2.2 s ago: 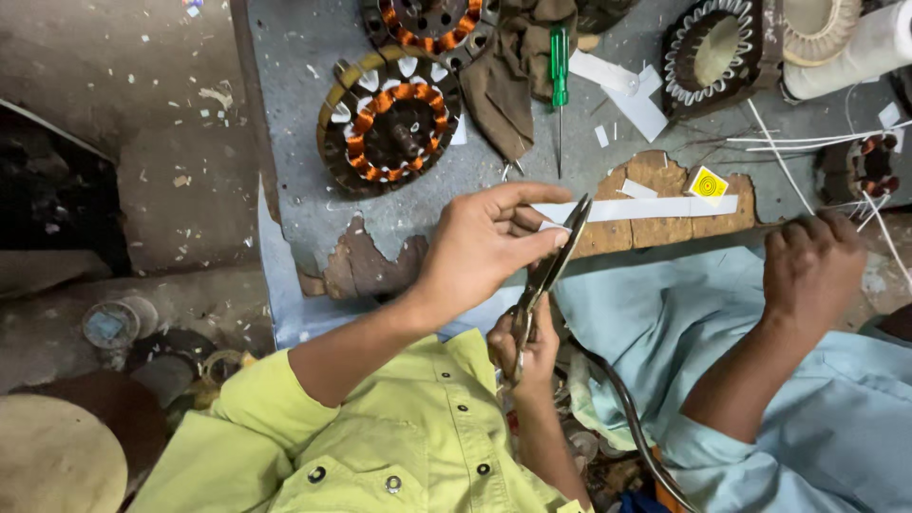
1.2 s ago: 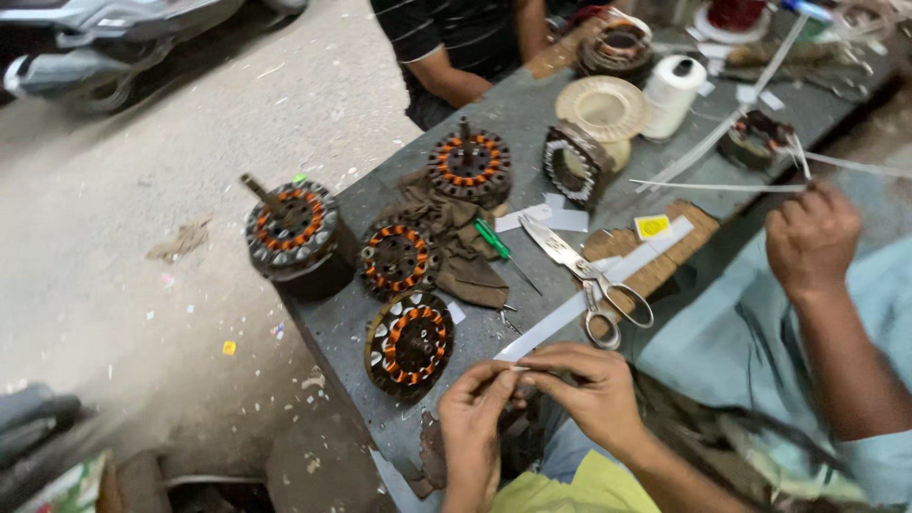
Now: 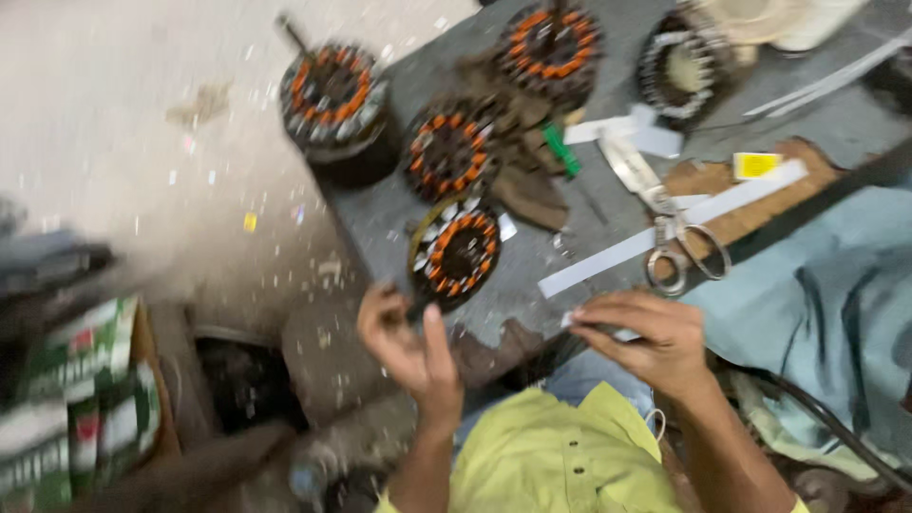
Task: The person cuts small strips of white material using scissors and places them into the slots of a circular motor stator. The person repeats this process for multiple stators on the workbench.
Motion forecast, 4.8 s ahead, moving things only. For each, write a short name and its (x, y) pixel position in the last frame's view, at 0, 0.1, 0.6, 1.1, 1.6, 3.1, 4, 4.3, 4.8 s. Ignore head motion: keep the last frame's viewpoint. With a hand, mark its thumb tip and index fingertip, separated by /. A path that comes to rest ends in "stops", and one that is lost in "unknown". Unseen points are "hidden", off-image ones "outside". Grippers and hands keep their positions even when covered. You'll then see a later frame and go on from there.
small white insulation piece: (569, 319) (571, 316) (502, 289) (424, 261) (424, 260) (519, 302) (497, 248) (480, 259) (526, 255)
left hand: (436, 313)/(396, 297) (429, 303)/(397, 280) (429, 280)/(420, 260) (423, 274)/(423, 252) (427, 275)/(425, 253) (395, 281)/(410, 253) (476, 299)/(424, 287) (471, 303)/(450, 301) (477, 303)/(463, 280)
right hand: (581, 328)/(582, 311) (581, 324)/(583, 306) (511, 294)/(512, 276) (435, 264)/(429, 243) (435, 265)/(431, 244) (540, 360)/(531, 314) (513, 253)/(509, 237) (495, 261)/(489, 248) (522, 266)/(520, 242)

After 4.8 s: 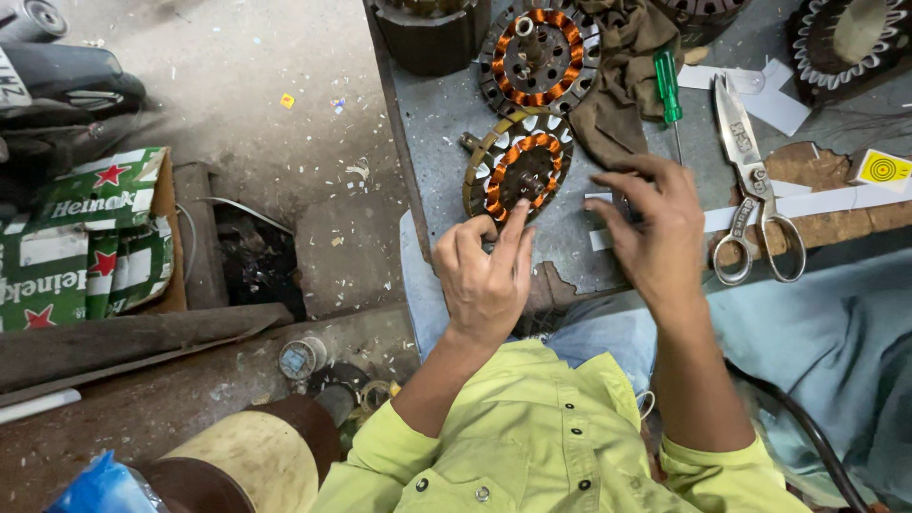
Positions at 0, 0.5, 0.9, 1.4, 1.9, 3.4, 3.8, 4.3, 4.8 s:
small white insulation piece: (598, 197) (549, 196) (545, 198) (545, 197) hidden hidden hidden hidden hidden
left hand: (529, 234)/(524, 204) (523, 241)/(534, 205) (519, 243)/(538, 206) (522, 243)/(539, 206) (520, 245)/(537, 205) (515, 241)/(525, 214) (524, 244)/(529, 210) (528, 251)/(542, 224) (554, 277)/(548, 239)
right hand: (588, 208)/(596, 181) (563, 200)/(571, 187) (549, 207)/(559, 196) (556, 205)/(557, 189) (561, 205)/(567, 187) (544, 214)/(543, 201) (542, 209)/(545, 193) (602, 237)/(610, 191) (583, 240)/(588, 217)

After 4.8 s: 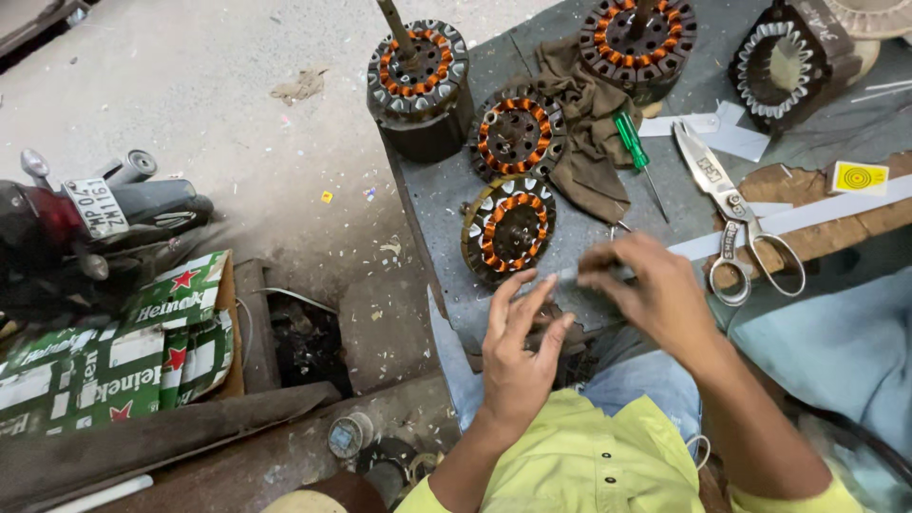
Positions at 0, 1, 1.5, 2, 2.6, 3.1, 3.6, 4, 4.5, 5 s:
large metal scissors: (730, 204) (794, 274) (680, 326) (690, 325) (716, 220) (701, 216) stops
small white insulation piece: hidden (653, 280) (663, 274) (661, 274) hidden hidden hidden (589, 345) (560, 261) (474, 215)
left hand: (563, 320)/(550, 285) (640, 289)/(645, 268) (661, 278)/(662, 246) (664, 283)/(663, 245) (584, 310)/(590, 304) unknown
right hand: (589, 282)/(589, 261) (743, 324)/(783, 298) (649, 393)/(665, 322) (649, 392)/(677, 324) (688, 281)/(707, 238) (635, 351)/(649, 348) (616, 369)/(616, 349) (605, 356)/(599, 333) (570, 266)/(573, 250) (483, 216)/(482, 201)

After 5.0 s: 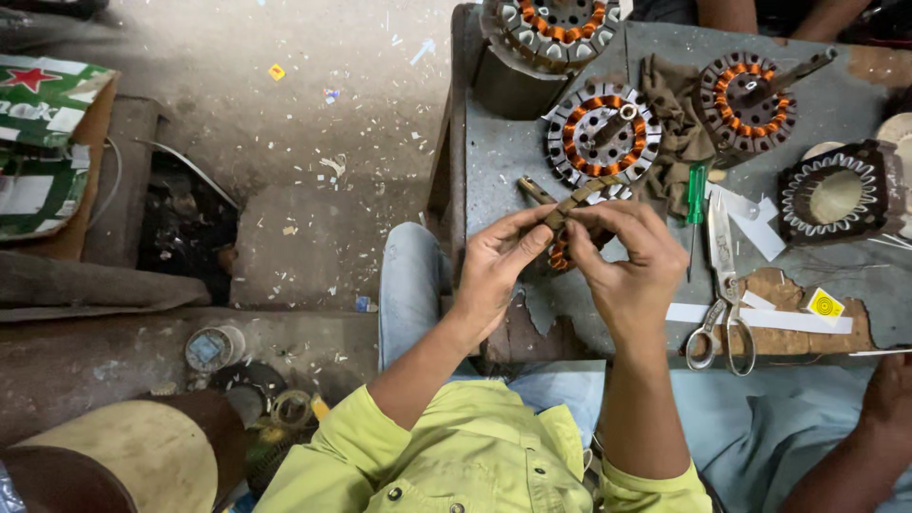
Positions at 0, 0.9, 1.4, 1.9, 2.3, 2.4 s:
copper-wound stator with yellowish rim: (573, 225) hidden hidden hidden (581, 256) (581, 255)

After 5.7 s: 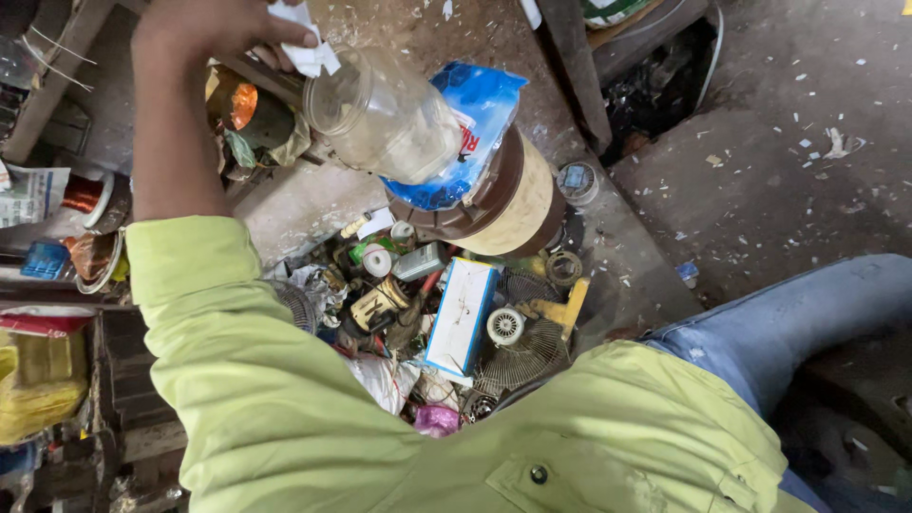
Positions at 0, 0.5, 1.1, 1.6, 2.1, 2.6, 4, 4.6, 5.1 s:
bunch of white insulation pieces: (304, 40) (862, 118) outside outside outside stops
left hand: (307, 43)/(285, 37) outside/(903, 134) outside outside outside outside outside outside outside

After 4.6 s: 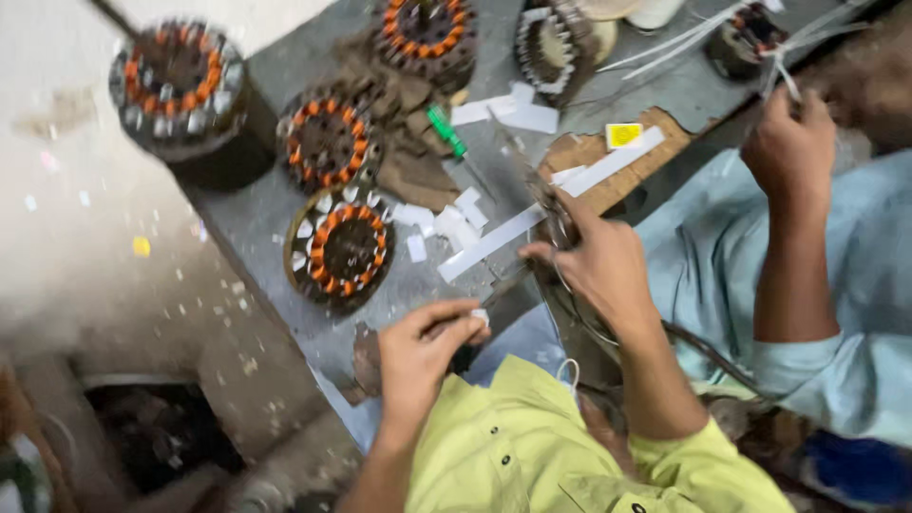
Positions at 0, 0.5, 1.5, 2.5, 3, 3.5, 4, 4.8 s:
large metal scissors: (553, 221) (523, 185) stops
small white insulation piece: (479, 316) (492, 375) (446, 330) (493, 305) (490, 310) (352, 275) (294, 256) (293, 257)
left hand: (474, 322)/(474, 308) (488, 373)/(484, 364) (442, 341)/(436, 331) (309, 279)/(278, 261) (298, 299)/(285, 283) (302, 283)/(296, 258) (303, 278)/(298, 246) (310, 282)/(297, 249)
right hand: (523, 257)/(558, 191) (510, 299)/(503, 291) (465, 338)/(453, 323) (500, 315)/(499, 296) (503, 320)/(499, 300) (367, 282)/(364, 262) (302, 255)/(300, 239) (307, 258)/(302, 241)

